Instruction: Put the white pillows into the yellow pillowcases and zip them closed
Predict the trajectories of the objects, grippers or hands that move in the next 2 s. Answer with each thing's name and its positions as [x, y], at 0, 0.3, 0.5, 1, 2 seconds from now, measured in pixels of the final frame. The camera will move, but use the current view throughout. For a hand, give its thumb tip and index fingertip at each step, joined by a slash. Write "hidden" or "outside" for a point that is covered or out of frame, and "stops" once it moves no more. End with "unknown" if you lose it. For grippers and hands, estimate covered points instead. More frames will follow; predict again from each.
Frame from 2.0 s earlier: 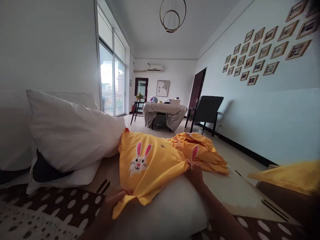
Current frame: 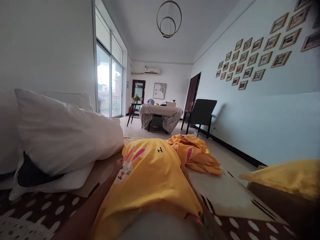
yellow rabbit-print pillowcase: hidden [141, 176] [144, 178] [143, 179] [143, 166]

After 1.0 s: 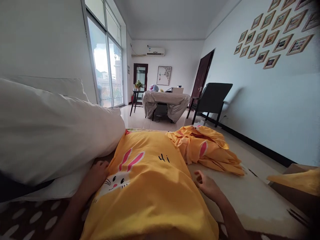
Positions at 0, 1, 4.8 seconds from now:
yellow rabbit-print pillowcase: [149, 183] [149, 171] [159, 200]
left hand: [111, 169]/[111, 168] [126, 170]/[129, 175] unknown

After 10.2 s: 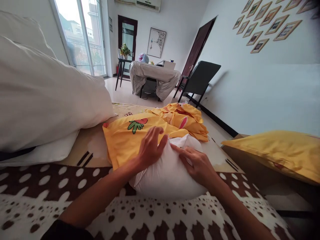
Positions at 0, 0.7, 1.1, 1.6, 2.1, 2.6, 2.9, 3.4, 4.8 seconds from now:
yellow rabbit-print pillowcase: [135, 135] [134, 134] [135, 134] [136, 130] [134, 129] [132, 127] [134, 128] [134, 130] [136, 111]
white pillow: [169, 170] [170, 172] [168, 168] [161, 160] [164, 164] [160, 159] [161, 162] [161, 163] [156, 164]
left hand: [164, 136]/[163, 137] [149, 152]/[148, 150] [137, 147]/[139, 149] [133, 126]/[135, 128] [144, 144]/[146, 144] [143, 136]/[143, 138] [147, 143]/[147, 146] [152, 141]/[152, 144] [170, 134]/[168, 136]
right hand: [181, 155]/[171, 145] [184, 159]/[168, 149] [178, 153]/[162, 145] [158, 145]/[147, 150] [169, 150]/[154, 147] [158, 145]/[150, 147] [159, 142]/[161, 144] [157, 141]/[156, 141] [187, 152]/[187, 158]

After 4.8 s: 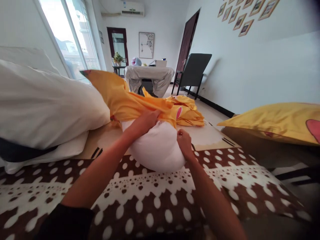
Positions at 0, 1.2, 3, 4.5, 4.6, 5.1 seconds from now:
yellow rabbit-print pillowcase: [129, 102] [124, 115] [143, 101] [145, 100] [147, 100] [178, 63]
white pillow: [154, 145] [155, 153] [169, 134] [173, 137] [172, 137] [170, 110]
left hand: [158, 115]/[158, 118] [155, 140]/[159, 141] [157, 120]/[159, 119] [157, 117]/[158, 118] [158, 115]/[160, 117] [134, 97]/[138, 100]
right hand: [178, 131]/[179, 136] [143, 156]/[143, 145] [157, 121]/[159, 121] [186, 136]/[185, 133] [183, 136]/[184, 133] [175, 118]/[176, 112]

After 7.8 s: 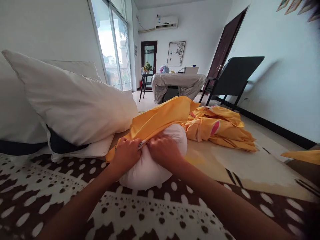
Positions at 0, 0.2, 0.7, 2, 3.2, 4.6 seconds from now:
yellow rabbit-print pillowcase: [158, 119] [157, 121] [148, 113] [243, 128] [213, 124] [201, 139]
white pillow: hidden [154, 161] [146, 157] [197, 156] [190, 151] hidden
left hand: [138, 148]/[138, 150] [137, 147]/[139, 150] [135, 147]/[135, 152] [147, 131]/[147, 131] [172, 121]/[173, 125] [172, 168]/[170, 173]

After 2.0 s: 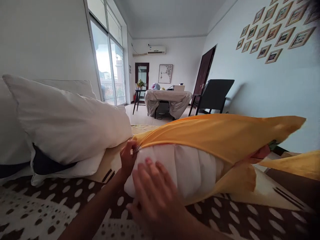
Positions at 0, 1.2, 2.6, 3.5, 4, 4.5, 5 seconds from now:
yellow rabbit-print pillowcase: [215, 143] [193, 140] [186, 153] [202, 190] [215, 161] [201, 173] [186, 161]
white pillow: [180, 170] [177, 166] hidden hidden [175, 210] [195, 227] [176, 187]
left hand: [137, 147]/[138, 148] [160, 137]/[161, 141] [162, 183]/[160, 190] [129, 130]/[123, 138] [123, 79]/[118, 94] [108, 98]/[100, 111] [115, 111]/[110, 119]
right hand: [139, 190]/[138, 168] [155, 173]/[154, 150] unknown

